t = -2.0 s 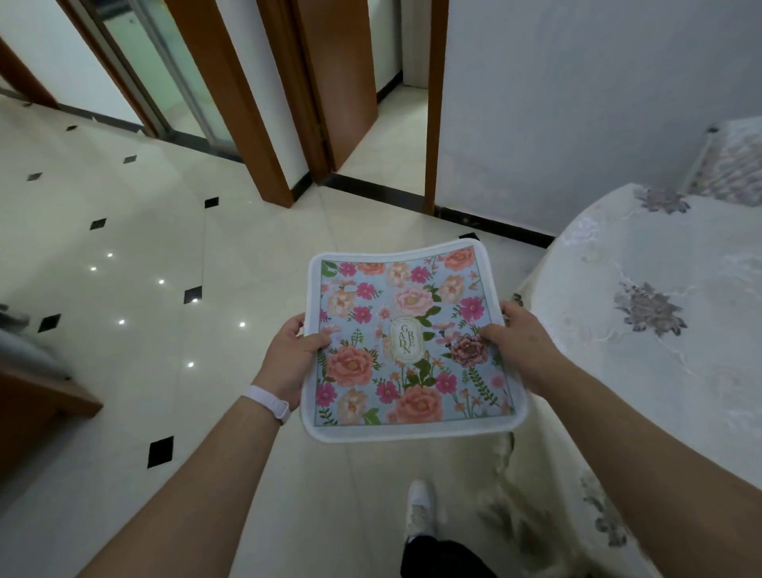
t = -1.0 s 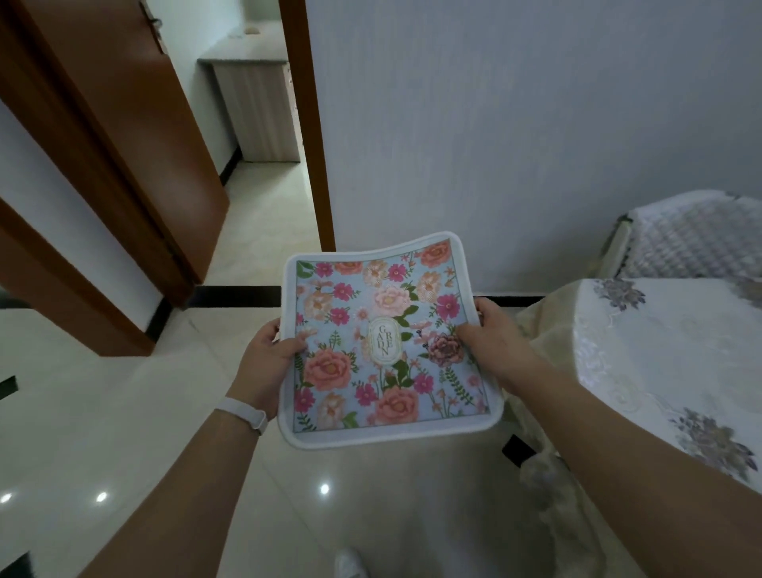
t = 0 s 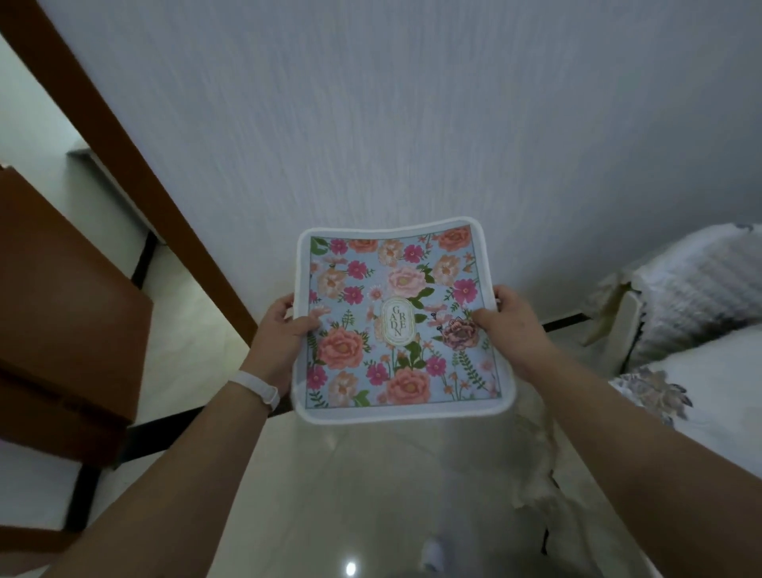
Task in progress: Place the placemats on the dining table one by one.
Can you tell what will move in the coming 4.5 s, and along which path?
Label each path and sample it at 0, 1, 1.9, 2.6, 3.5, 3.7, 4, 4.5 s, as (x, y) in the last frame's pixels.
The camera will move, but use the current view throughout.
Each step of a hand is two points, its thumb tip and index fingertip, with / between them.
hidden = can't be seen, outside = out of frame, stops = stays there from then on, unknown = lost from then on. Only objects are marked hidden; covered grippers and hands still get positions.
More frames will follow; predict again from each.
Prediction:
blue placemat with pink roses: (398, 321) (554, 191) (732, 177) outside outside outside outside outside
left hand: (321, 319)/(312, 298) (513, 176)/(518, 168) (689, 152)/(694, 152) outside outside outside outside outside
right hand: (472, 310)/(473, 299) (609, 197)/(620, 189) outside outside outside outside outside outside

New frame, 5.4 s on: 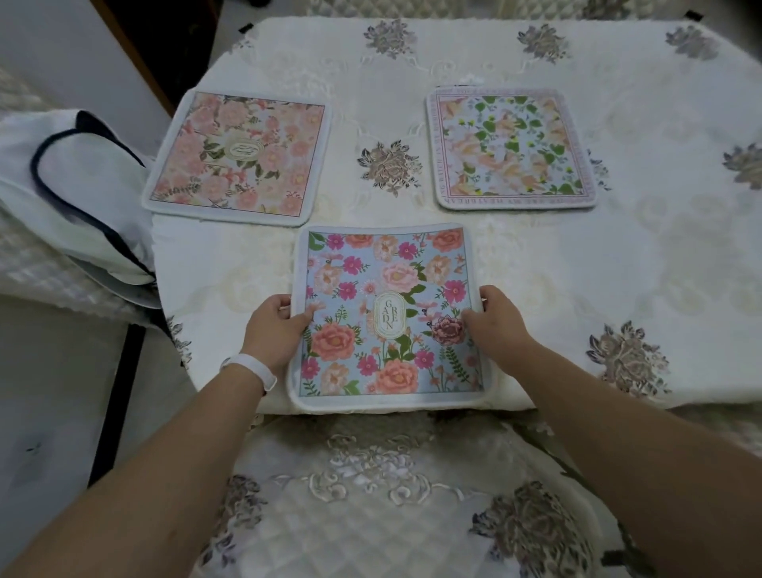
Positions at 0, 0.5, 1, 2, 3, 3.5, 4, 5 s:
left hand: (317, 303)/(306, 303) (337, 311)/(319, 277) (378, 259)/(373, 225) (377, 353)/(376, 324) (347, 279)/(331, 256) (423, 300)/(405, 271) (663, 306)/(611, 278) outside
right hand: (466, 307)/(468, 299) (440, 313)/(453, 280) (380, 271)/(384, 233) (383, 369)/(391, 332) (439, 266)/(451, 239) (513, 287)/(518, 255) outside/(726, 245) outside

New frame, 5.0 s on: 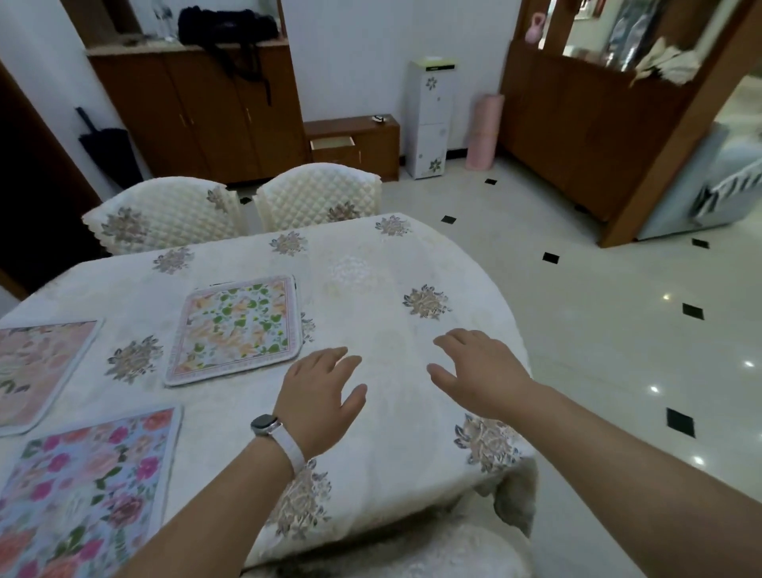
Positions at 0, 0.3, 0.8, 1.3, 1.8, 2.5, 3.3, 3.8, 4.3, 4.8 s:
left hand: (361, 386)/(355, 364) (455, 354)/(439, 336) (605, 294)/(577, 284) (581, 243)/(560, 239) (512, 183)/(499, 184) (444, 160)/(429, 165) (371, 124)/(358, 129) (310, 117)/(298, 123) (255, 126)/(243, 134) (231, 133)/(221, 144)
right hand: (429, 361)/(434, 335) (515, 336)/(511, 315) (668, 276)/(648, 259) (628, 234)/(613, 222) (544, 172)/(535, 166) (457, 140)/(446, 138) (378, 111)/(368, 111) (316, 101)/(306, 102) (253, 108)/(241, 112) (216, 120)/(201, 127)

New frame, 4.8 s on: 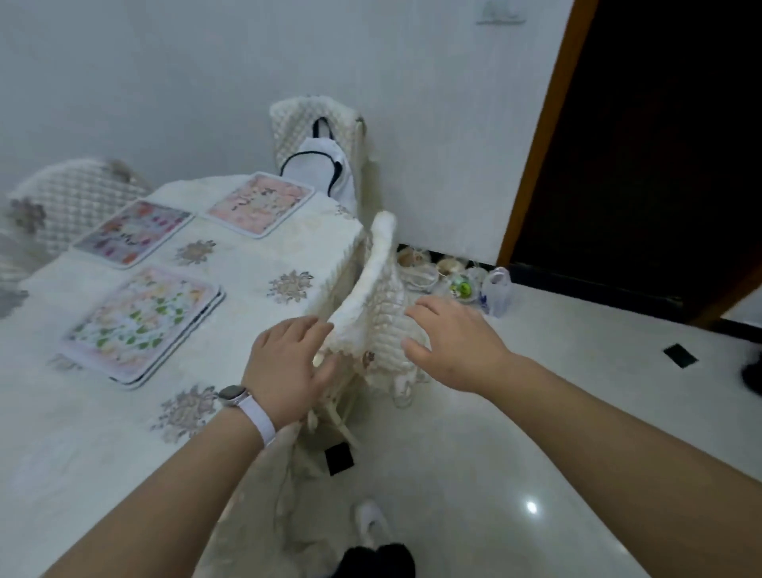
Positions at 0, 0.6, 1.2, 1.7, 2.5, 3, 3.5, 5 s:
pink-bordered placemat with green leaves: (143, 322) (143, 322) (143, 322) (140, 315) (168, 321) (193, 325) (257, 300) (289, 277)
left hand: (334, 356)/(327, 332) (169, 337)/(162, 335) (128, 367)/(115, 369) (124, 347)/(102, 369) (153, 360)/(134, 364) (166, 360)/(149, 354) (208, 329)/(197, 316) (296, 277)/(277, 275)
right hand: (402, 335)/(404, 306) (257, 272)/(258, 257) (206, 294)/(208, 286) (190, 294)/(192, 284) (210, 312)/(220, 305) (238, 297)/(239, 289) (290, 254)/(290, 256) (299, 271)/(283, 266)

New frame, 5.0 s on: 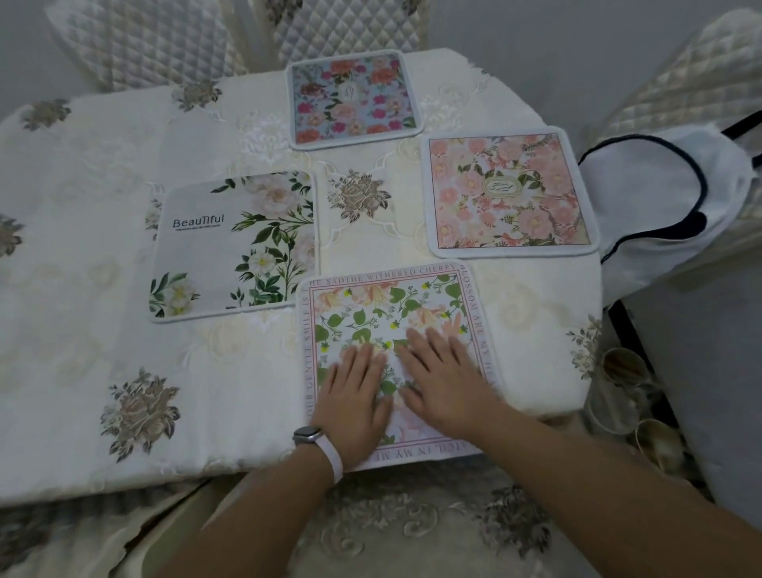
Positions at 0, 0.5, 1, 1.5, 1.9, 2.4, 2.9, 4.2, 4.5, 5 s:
white "Beautiful" floral placemat: (238, 243) (238, 243) (238, 243) (238, 243) (238, 243) (238, 243) (238, 243) (233, 246) (207, 256) (126, 323)
left hand: (388, 389)/(380, 349) (373, 299)/(361, 263) (348, 330)/(319, 294) (402, 402)/(392, 361) (386, 370)/(368, 328) (353, 332)/(338, 303) (301, 373)/(297, 345) (145, 260)/(147, 252) (117, 271)/(117, 261) outside
right hand: (402, 384)/(402, 342) (381, 294)/(384, 259) (423, 313)/(446, 277) (399, 407)/(404, 364) (421, 369)/(427, 323) (434, 308)/(443, 270) (392, 326)/(395, 318) (278, 242)/(287, 232) (248, 248)/(249, 235) (173, 309)/(180, 287)

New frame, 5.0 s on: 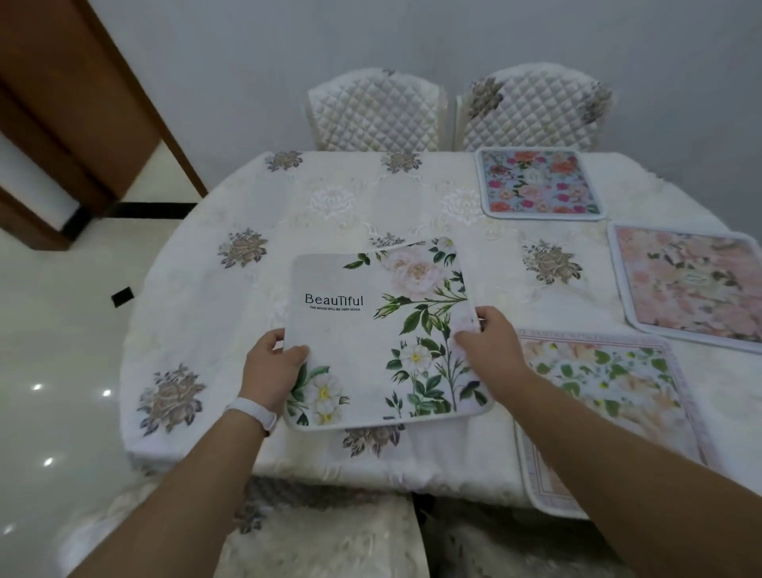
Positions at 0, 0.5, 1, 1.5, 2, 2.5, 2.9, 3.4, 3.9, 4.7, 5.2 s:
white "Beautiful" floral placemat: (383, 335) (330, 382) (286, 383) (306, 388) stops
left hand: (305, 349)/(299, 337) (237, 402)/(236, 387) (196, 386)/(196, 374) (220, 389)/(222, 377) (248, 414)/(251, 383) (300, 354)/(308, 325) (299, 324)/(294, 296) (255, 368)/(235, 338) (290, 434)/(297, 400) (251, 379)/(251, 348) (241, 385)/(248, 349)
right hand: (459, 332)/(463, 315) (410, 382)/(413, 364) (340, 400)/(348, 386) (358, 404)/(361, 394) (321, 417)/(342, 381) (294, 362)/(314, 330) (326, 330)/(343, 302) (345, 383)/(377, 353) (297, 432)/(326, 399) (350, 379)/(369, 352) (314, 375)/(333, 355)

